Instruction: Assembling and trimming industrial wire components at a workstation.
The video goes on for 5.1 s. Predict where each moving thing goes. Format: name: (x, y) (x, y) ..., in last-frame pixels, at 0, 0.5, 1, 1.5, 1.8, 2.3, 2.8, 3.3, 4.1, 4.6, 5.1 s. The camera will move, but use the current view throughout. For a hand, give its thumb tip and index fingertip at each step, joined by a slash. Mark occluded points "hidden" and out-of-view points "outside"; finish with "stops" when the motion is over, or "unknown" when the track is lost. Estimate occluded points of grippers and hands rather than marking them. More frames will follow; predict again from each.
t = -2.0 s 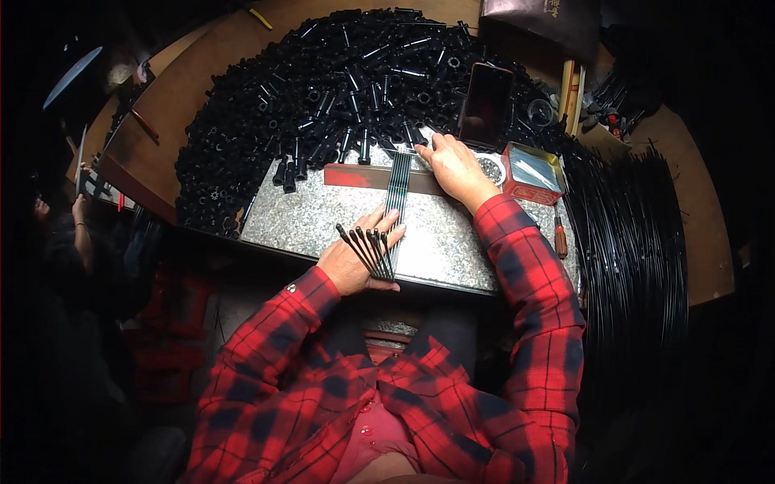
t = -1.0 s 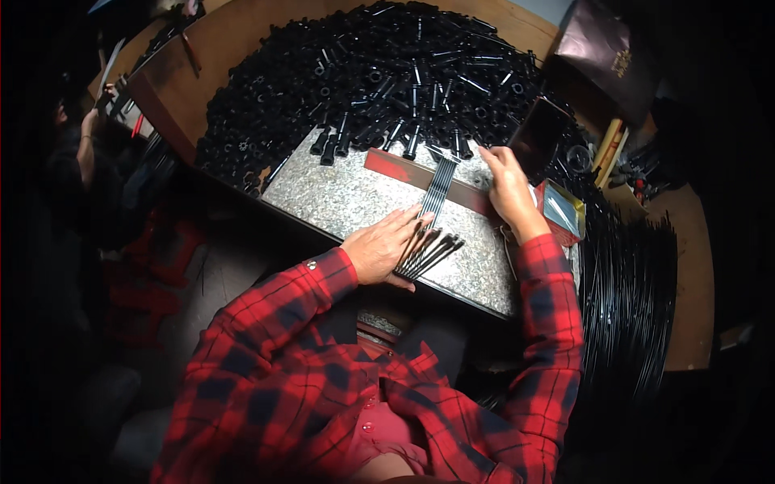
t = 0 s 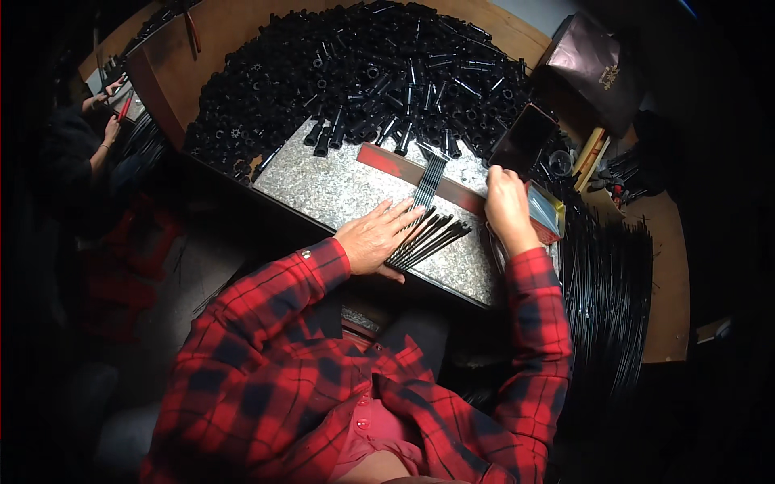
bundle of black umbrella ribs: (413, 229) (412, 227) (411, 225) (422, 231) (425, 232) (424, 251) (422, 255) (417, 257) (424, 262) (429, 267) (457, 286)
right hand: (498, 185)/(497, 183) (500, 175)/(499, 172) (555, 215)/(562, 217) (515, 247)/(514, 237) (499, 256)/(495, 233) (510, 273)/(504, 245) (505, 265)/(495, 239) (510, 263)/(507, 239) (513, 275)/(499, 253) (454, 274)/(453, 249) (550, 274)/(542, 250)

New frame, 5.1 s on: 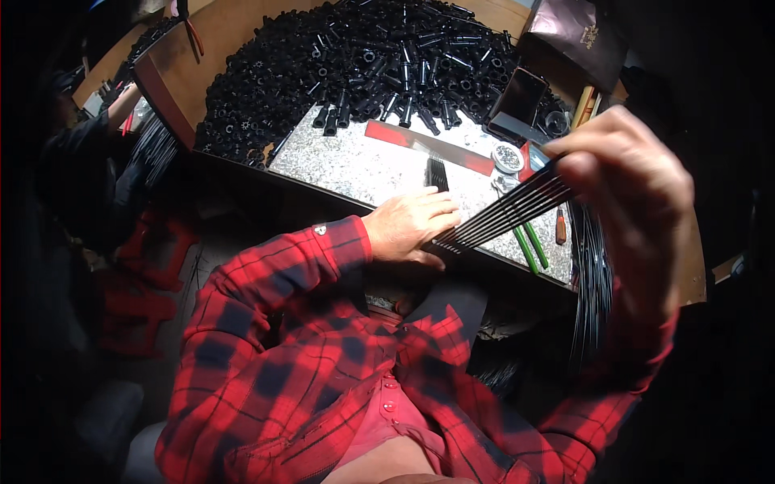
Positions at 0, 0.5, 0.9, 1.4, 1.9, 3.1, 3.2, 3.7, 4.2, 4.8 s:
bundle of black umbrella ribs: (484, 224) (468, 196) (410, 225) (478, 214) (532, 203) (450, 229) (452, 240) (435, 270) (438, 266) (430, 260)
thin silver wire: hidden (457, 266) (470, 275) (517, 220) (579, 132) hidden hidden hidden hidden hidden
left hand: (440, 264)/(462, 217) (490, 187)/(488, 184) (373, 191)/(384, 193) (416, 265)/(426, 269) (378, 266)/(389, 256) (483, 180)/(491, 140) (505, 186)/(518, 155) (507, 220)/(525, 195) (413, 194)/(402, 158) (432, 207)/(437, 195)
right hand: (567, 168)/(556, 152) (709, 147)/(676, 88) (408, 258)/(395, 241) (554, 190)/(526, 192) (531, 176)/(516, 193) (413, 251)/(418, 252) (417, 259)/(421, 262) (434, 253)/(425, 249) (435, 233)/(429, 238) (431, 228)/(425, 227)

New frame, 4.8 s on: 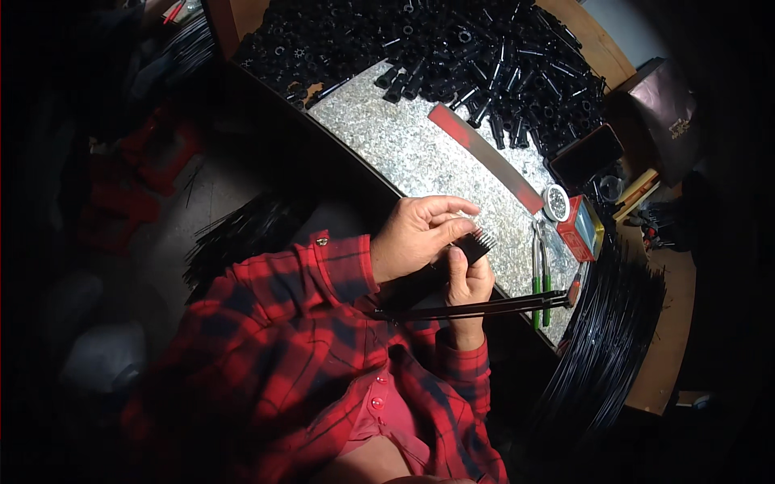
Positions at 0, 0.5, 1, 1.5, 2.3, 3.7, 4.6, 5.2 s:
short black plastic notch cap: hidden hidden hidden (440, 169) (455, 195) (462, 203) (465, 211) (465, 214)
thin silver wire: hidden hidden hidden hidden hidden (444, 240) (445, 238) (455, 218)
left hand: (467, 226)/(475, 213) (389, 54)/(393, 46) (385, 56)/(387, 53) (433, 165)/(448, 148) (452, 196)/(469, 179) (456, 196)/(473, 186) (455, 206)/(471, 200) (454, 230)/(467, 216)

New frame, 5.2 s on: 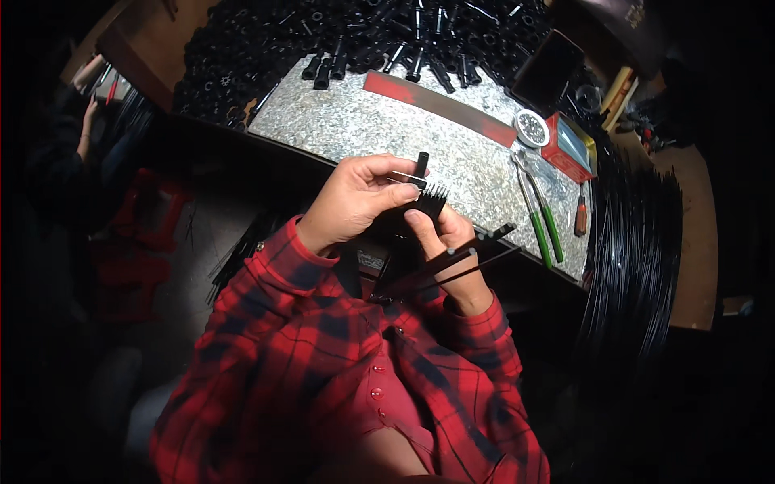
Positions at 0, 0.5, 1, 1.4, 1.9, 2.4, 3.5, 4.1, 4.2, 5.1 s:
bundle of black umbrella ribs: (412, 242) (408, 248) (410, 250) (405, 249) (402, 244) (399, 243) (421, 249) (417, 244) (428, 248) (441, 270)
short black plastic notch cap: (419, 171) (414, 182) (414, 184) (412, 184) (411, 177) (415, 176) (445, 187) (445, 178) (456, 181) (457, 201)
black plastic runner tube: hidden hidden hidden hidden hidden hidden hidden (471, 95) (498, 122) (468, 178)
thin silver wire: (412, 178) (422, 194) (421, 193) (440, 197) (443, 192) hidden hidden hidden hidden hidden
left hand: (412, 191)/(424, 172) (403, 200)/(420, 183) (408, 208)/(422, 186) (401, 202)/(423, 185) (394, 182)/(422, 183) (394, 182)/(425, 178) (425, 197)/(460, 191) (427, 187)/(459, 182) (436, 189)/(467, 185) (451, 208)/(472, 225)
right hand: (410, 213)/(408, 210) (407, 222)/(403, 220) (406, 220)/(404, 230) (398, 228)/(394, 226) (400, 219)/(407, 237) (402, 211)/(404, 229) (469, 85)/(477, 86) (491, 101)/(487, 95) (517, 122)/(513, 114) (476, 173)/(478, 146)

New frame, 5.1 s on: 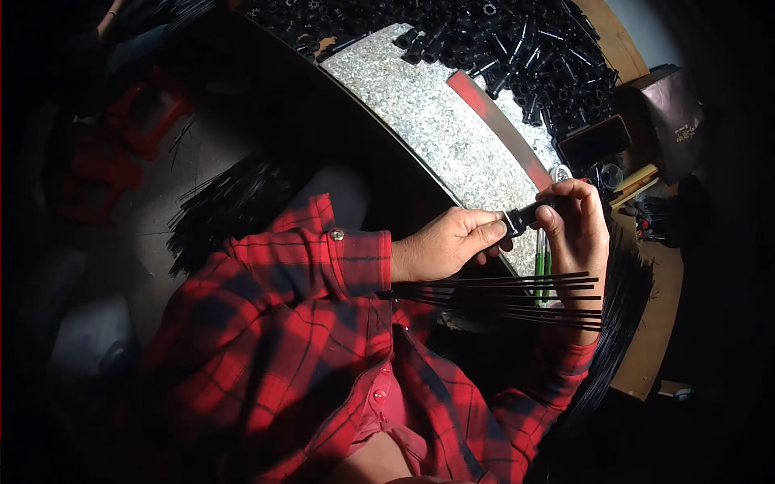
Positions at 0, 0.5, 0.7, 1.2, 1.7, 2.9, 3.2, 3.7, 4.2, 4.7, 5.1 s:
bundle of black umbrella ribs: (472, 278) (467, 271) (462, 262) (463, 266) (447, 234) (431, 243) (422, 240) (420, 211) (392, 198) (375, 196) (377, 212)
short black plastic notch cap: (509, 225) (505, 215) (500, 207) (498, 218) (486, 196) (461, 207) (455, 207) (471, 178) (437, 168) (410, 163) (406, 195)
black plastic runner tube: (533, 213) (530, 201) (528, 192) (524, 197) (509, 172) (484, 174) (474, 171) (492, 144) (453, 132) (424, 119) (419, 154)
thin silver wire: hidden hidden hidden hidden hidden (475, 224) (469, 220) (456, 207) (441, 193) (424, 178) (429, 192)
left hand: (505, 230)/(510, 249) (500, 215)/(514, 229) (490, 206)/(507, 217) (487, 214)/(505, 227) (479, 201)/(495, 198) (450, 203)/(480, 197) (452, 199)/(479, 199) (442, 178)/(459, 151) (431, 184)/(439, 156) (405, 180)/(410, 149) (397, 204)/(422, 182)
right hand: (541, 212)/(553, 193) (533, 199)/(544, 178) (510, 212)/(525, 192) (495, 236)/(505, 213) (468, 215)/(461, 223) (458, 232)/(444, 248) (445, 229)/(434, 244) (440, 198)/(442, 205) (416, 190)/(424, 197) (396, 194)/(406, 203) (397, 206)/(408, 218)

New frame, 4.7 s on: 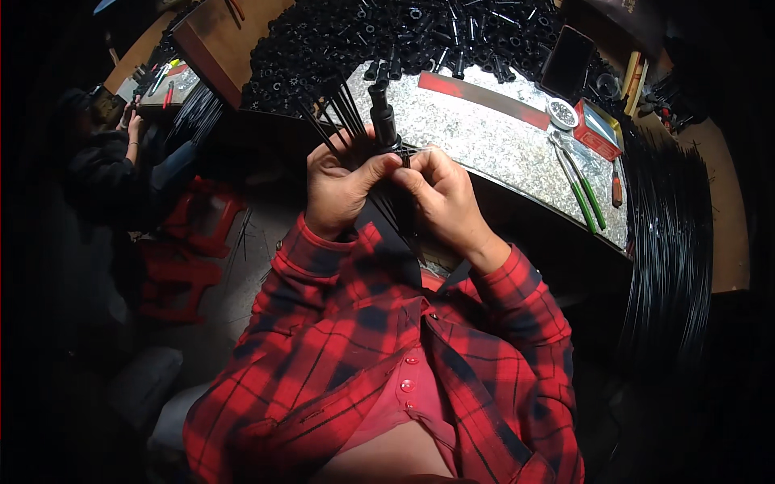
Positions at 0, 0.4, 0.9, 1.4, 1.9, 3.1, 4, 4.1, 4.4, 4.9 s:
bundle of black umbrella ribs: (381, 181) (384, 189) (369, 184) (368, 180) (376, 179) (402, 183) (409, 200) (409, 201) (424, 204) (426, 199)
green-handled pliers: (576, 179) (576, 179) (576, 179) (576, 179) (576, 179) (504, 179) (484, 212) (482, 217) (486, 264) (490, 234)
short black plastic notch cap: (390, 145) (395, 166) (376, 162) (360, 159) hidden (407, 180) (413, 191) (414, 192) (427, 198) (428, 188)
black plastic runner tube: (381, 113) (387, 134) (350, 126) (345, 135) (349, 142) (402, 154) (409, 166) (411, 168) (431, 177) (433, 165)
left hand: (393, 159)/(384, 136) (391, 174)/(401, 152) (381, 151)/(364, 129) (380, 166)/(373, 153) (381, 159)/(375, 148) (443, 206)/(420, 166) (447, 223)/(433, 180) (444, 225)/(434, 182) (446, 242)/(451, 208) (457, 232)/(454, 186)
right hand: (398, 175)/(412, 180) (399, 180)/(415, 188) (380, 167)/(389, 172) (384, 178)/(390, 183) (481, 178)/(493, 157) (526, 186)/(538, 173) (508, 232)/(518, 223) (505, 241)/(513, 231) (497, 309)/(488, 296) (505, 270)/(489, 243)

